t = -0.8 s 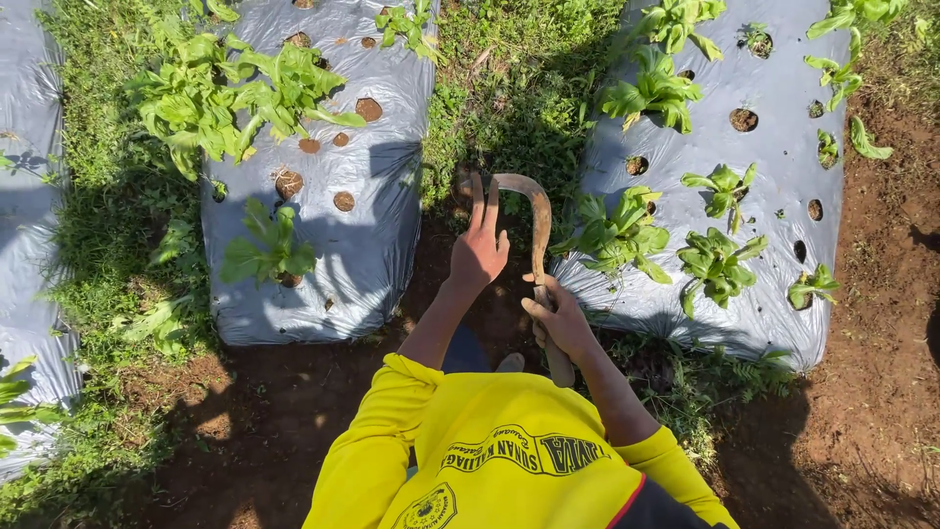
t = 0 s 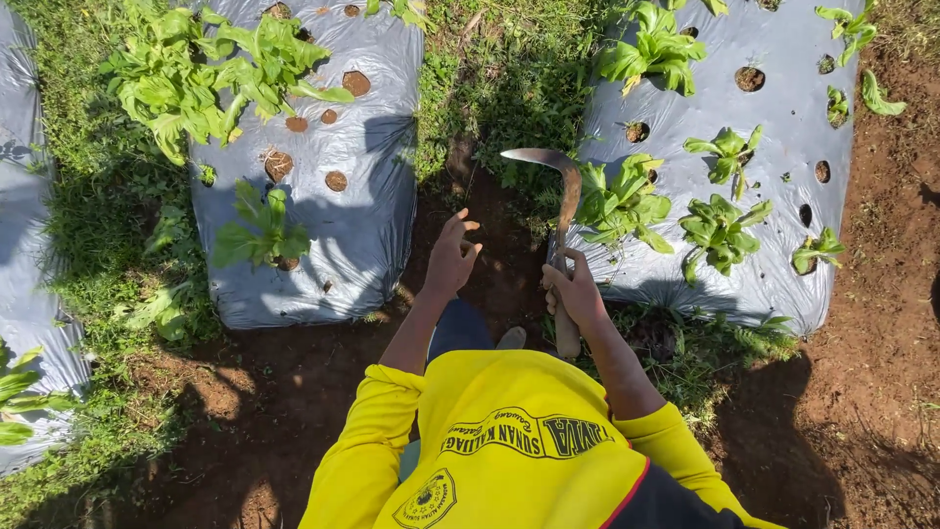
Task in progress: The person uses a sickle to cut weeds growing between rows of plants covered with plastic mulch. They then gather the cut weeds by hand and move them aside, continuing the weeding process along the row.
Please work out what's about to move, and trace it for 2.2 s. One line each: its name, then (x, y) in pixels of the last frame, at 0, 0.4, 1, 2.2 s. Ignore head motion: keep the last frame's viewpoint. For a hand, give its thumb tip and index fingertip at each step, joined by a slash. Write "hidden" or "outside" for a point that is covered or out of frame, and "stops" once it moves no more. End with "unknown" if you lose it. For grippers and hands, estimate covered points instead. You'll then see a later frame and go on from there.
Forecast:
curved sickle with wooden handle: (562, 232) (589, 264) (546, 277) (475, 236)
left hand: (478, 245)/(480, 228) (449, 329)/(439, 314) (464, 357)/(449, 363) (407, 343)/(394, 353)
right hand: (548, 267)/(561, 250) (573, 276)/(569, 277) (544, 283)/(536, 290) (470, 250)/(479, 260)

